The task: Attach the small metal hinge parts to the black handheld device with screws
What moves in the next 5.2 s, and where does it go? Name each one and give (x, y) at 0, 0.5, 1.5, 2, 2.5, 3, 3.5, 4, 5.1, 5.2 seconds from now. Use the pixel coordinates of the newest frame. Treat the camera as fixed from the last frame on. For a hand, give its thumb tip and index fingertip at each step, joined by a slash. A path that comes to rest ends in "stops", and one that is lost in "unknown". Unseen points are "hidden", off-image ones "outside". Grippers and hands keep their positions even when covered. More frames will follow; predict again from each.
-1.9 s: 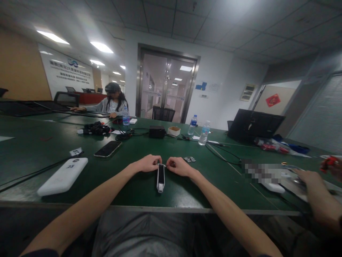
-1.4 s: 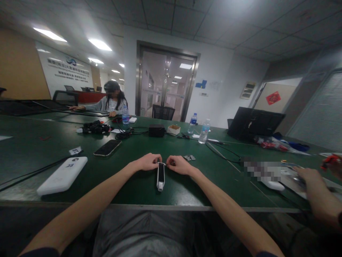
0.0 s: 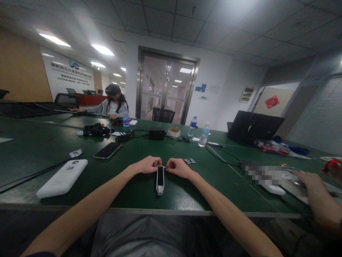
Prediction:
right hand: (167, 170)/(168, 168) (166, 169)/(166, 167) (185, 169)/(183, 170) (185, 172)/(183, 171) (183, 168)/(183, 169) (174, 168)/(173, 168) (168, 172)/(169, 171) (171, 173)/(170, 173) (173, 172)/(173, 172) (173, 171)/(173, 171)

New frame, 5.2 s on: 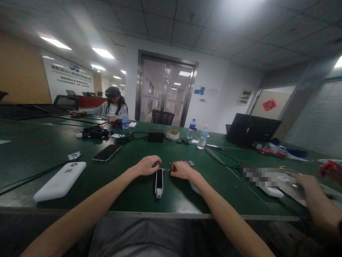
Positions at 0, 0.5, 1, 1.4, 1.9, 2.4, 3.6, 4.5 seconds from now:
left hand: (159, 166)/(161, 165) (159, 166)/(161, 165) (159, 166)/(162, 164) (162, 167)/(165, 165) (162, 166)/(163, 164) (152, 169)/(153, 168) (155, 170)/(154, 170) (156, 171)/(156, 170)
right hand: (172, 174)/(172, 173) (172, 174)/(174, 175) (170, 170)/(167, 168) (166, 166)/(166, 165) (166, 165)/(166, 163) (170, 171)/(168, 171) (168, 171)/(167, 172) (183, 166)/(182, 166)

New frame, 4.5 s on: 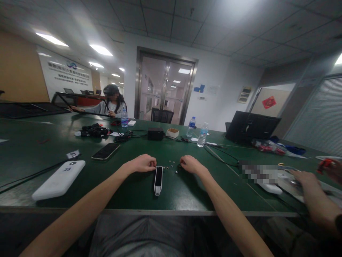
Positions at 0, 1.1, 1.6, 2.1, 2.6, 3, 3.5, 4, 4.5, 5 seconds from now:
right hand: (183, 164)/(181, 164) (179, 168)/(179, 168) (179, 170)/(178, 168) (180, 169)/(179, 169) (180, 169)/(179, 168) (181, 169)/(179, 169) (182, 170)/(180, 169) (182, 170)/(181, 170) (179, 172)/(179, 171) (181, 170)/(179, 169)

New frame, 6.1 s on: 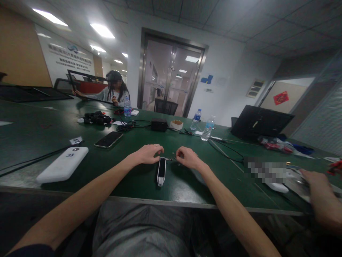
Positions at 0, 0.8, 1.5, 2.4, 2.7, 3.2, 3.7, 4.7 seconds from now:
black handheld device with silver frame: (161, 171) (161, 171) (161, 171) (169, 172) (169, 171) (170, 171) (168, 170) (172, 172)
left hand: (159, 157)/(162, 154) (153, 154)/(153, 156) (156, 157)/(155, 158) (161, 158)/(160, 157) (163, 156)/(163, 156) (164, 156)/(164, 156) (164, 154)/(163, 153) (162, 158)/(163, 158)
right hand: (178, 157)/(177, 157) (173, 160)/(172, 159) (172, 161)/(170, 162) stops

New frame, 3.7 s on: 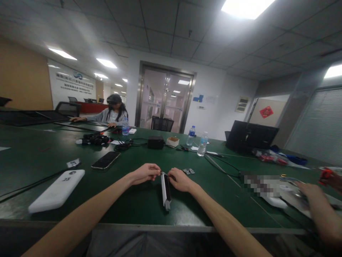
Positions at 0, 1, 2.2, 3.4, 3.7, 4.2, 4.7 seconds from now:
black handheld device with silver frame: (166, 191) (170, 193) (173, 192) (173, 191) (169, 191) (165, 191) (165, 191)
left hand: (161, 173)/(160, 172) (160, 177)/(160, 178) (160, 184)/(158, 184) (160, 181)/(158, 180) (159, 179)/(159, 179) stops
right hand: (169, 178)/(167, 180) (169, 178)/(166, 180) (170, 178)/(167, 181) (171, 176)/(168, 179) (170, 177)/(168, 179) (177, 169)/(173, 169) (176, 172)/(174, 172)

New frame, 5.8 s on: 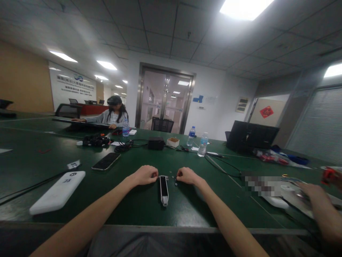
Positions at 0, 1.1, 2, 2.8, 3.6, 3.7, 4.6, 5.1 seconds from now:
left hand: (156, 179)/(156, 178) (164, 178)/(165, 177) (152, 175)/(155, 174) (155, 178)/(157, 177) (156, 179)/(159, 174) (156, 179)/(159, 174) (161, 177)/(163, 173) (163, 178)/(165, 174)
right hand: (178, 179)/(177, 179) (165, 176)/(166, 174) (171, 174)/(169, 173) (170, 177)/(168, 178) (174, 173)/(169, 170) (175, 173)/(171, 172) (167, 176)/(167, 175) (164, 177)/(165, 174)

